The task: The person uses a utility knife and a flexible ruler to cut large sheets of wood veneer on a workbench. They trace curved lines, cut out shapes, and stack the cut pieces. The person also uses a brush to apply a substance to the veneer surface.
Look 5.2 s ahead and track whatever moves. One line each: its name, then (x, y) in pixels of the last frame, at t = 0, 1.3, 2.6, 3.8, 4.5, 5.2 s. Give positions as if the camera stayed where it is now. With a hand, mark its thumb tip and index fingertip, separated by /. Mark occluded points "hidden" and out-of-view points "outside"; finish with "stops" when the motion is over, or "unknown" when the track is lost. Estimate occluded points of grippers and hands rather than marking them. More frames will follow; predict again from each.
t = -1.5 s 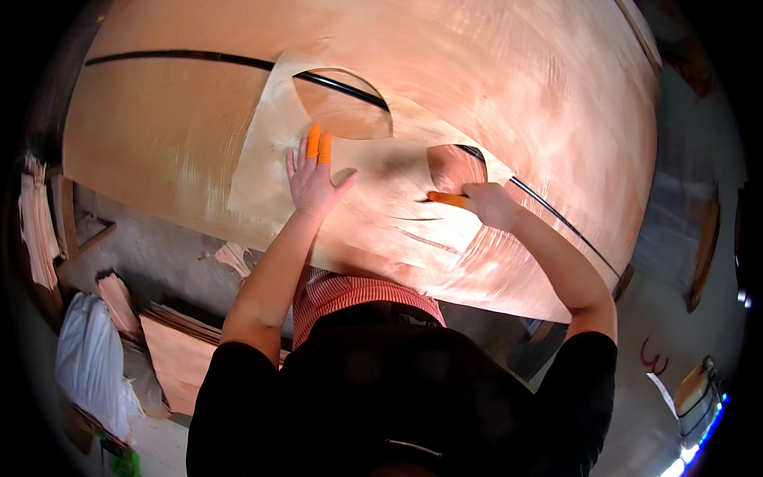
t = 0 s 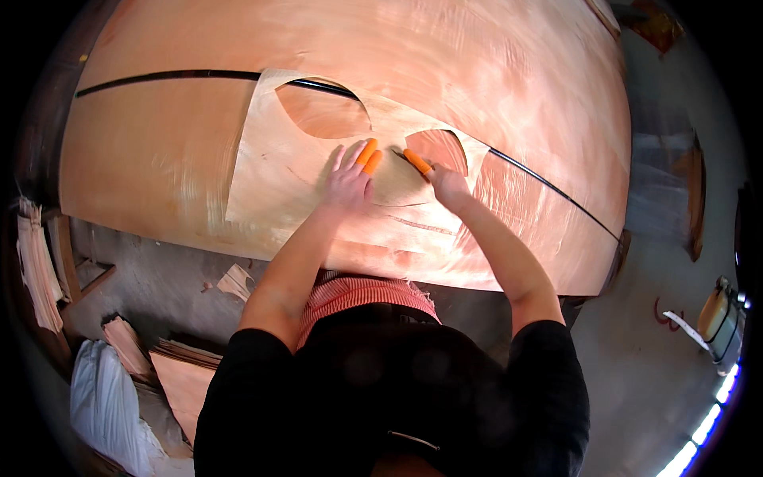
utility knife: (412, 162) (489, 191) (405, 387) (289, 430) (96, 373) (29, 288)
veneer sheet with leaf-shaped holes: (352, 173) (369, 177) (347, 255) (196, 394) (86, 352) (35, 314)
left hand: (370, 181)/(378, 154) (369, 181)/(376, 154) (384, 194)/(382, 163) (168, 327)/(155, 309) (94, 325)/(94, 316) (52, 320)/(55, 322)
right hand: (438, 182)/(432, 173) (480, 193)/(485, 184) (397, 383)/(398, 374) (278, 434)/(277, 427) (102, 379)/(97, 375) (32, 296)/(30, 292)

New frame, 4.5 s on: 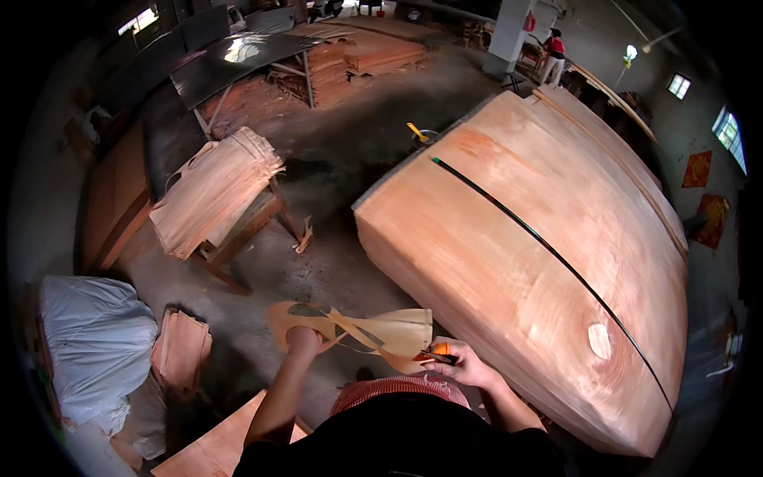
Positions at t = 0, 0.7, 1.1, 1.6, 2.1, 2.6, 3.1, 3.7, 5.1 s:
utility knife: (441, 357) (308, 195) (308, 142) (301, 189) (330, 249) (403, 362) (497, 398) (600, 437) (667, 400)
veneer sheet with leaf-shaped holes: (355, 330) (249, 210) (215, 181) (199, 163) (199, 164) (199, 164) hidden hidden hidden
left hand: (312, 317)/(318, 312) (228, 242)/(225, 249) (202, 183)/(199, 194) (197, 184)/(191, 176) (267, 239)/(271, 236) (329, 299)/(329, 291) (461, 343)/(464, 338) (539, 376)/(539, 370) (624, 392)/(625, 382)
right hand: (432, 367)/(427, 360) (303, 203)/(301, 198) (299, 155)/(300, 153) (292, 196)/(295, 198) (321, 256)/(320, 257) (390, 364)/(390, 358) (491, 400)/(493, 394) (596, 432)/(597, 428) (667, 393)/(664, 392)

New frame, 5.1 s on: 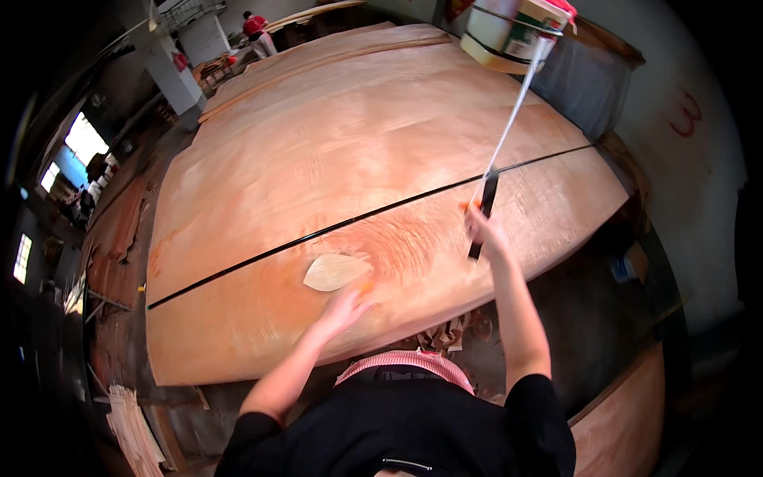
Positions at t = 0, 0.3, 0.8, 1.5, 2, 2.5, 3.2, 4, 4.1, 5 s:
utility knife: (485, 209) (427, 305) (495, 281) (430, 290) (406, 287) (385, 303) (390, 280) (400, 260) (395, 260) (347, 259)
white paper tape strip: (507, 129) (513, 128) (492, 175) (460, 180) (372, 302) (359, 300) (370, 272) (387, 268) (382, 266) (340, 263)
left hand: (374, 303)/(370, 287) (463, 256)/(458, 240) (456, 275)/(461, 270) (416, 261)/(415, 246) (380, 304)/(381, 300) (353, 297)/(354, 295) (370, 298)/(363, 273) (369, 294)/(364, 271) (364, 293)/(357, 270) (332, 275)/(332, 268)
right hand: (470, 207)/(464, 209) (412, 300)/(413, 304) (470, 284)/(466, 282) (423, 286)/(419, 292) (388, 296)/(389, 300) (375, 313)/(377, 316) (380, 283)/(382, 290) (391, 268)/(401, 275) (384, 266)/(394, 274) (350, 265)/(354, 268)

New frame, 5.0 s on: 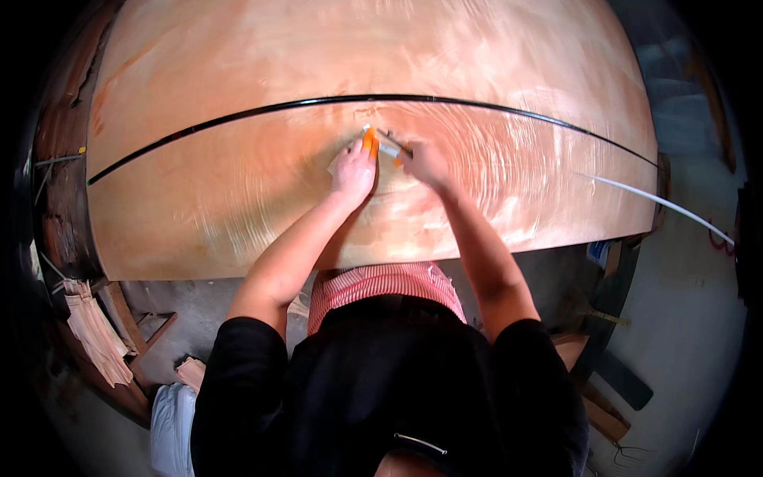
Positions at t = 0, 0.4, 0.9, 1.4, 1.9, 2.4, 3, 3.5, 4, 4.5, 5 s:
utility knife: (398, 145) (412, 196) (436, 201) (366, 167) (355, 161) (360, 158) (400, 200) (421, 247) (347, 289) (305, 311) (176, 293)
white paper tape strip: (386, 147) (402, 207) (424, 206) (341, 171) (339, 180) (351, 174) (364, 199) (365, 202) (365, 202) (365, 202) hidden
left hand: (369, 161)/(370, 148) (383, 203)/(383, 180) (391, 231)/(392, 198) (349, 207)/(340, 178) (341, 203)/(332, 172) (344, 204)/(334, 170) (364, 225)/(364, 191) (344, 284)/(346, 264) (274, 344)/(269, 334) (240, 364)/(241, 363) (191, 366)/(194, 365)
right hand: (402, 156)/(404, 161) (399, 201)/(399, 208) (434, 211)/(432, 213) (353, 179)/(356, 180) (345, 178)/(349, 178) (365, 175)/(369, 175) (385, 201)/(381, 208) (407, 254)/(404, 256) (346, 298)/(348, 295) (305, 318)/(310, 313) (177, 297)/(179, 294)

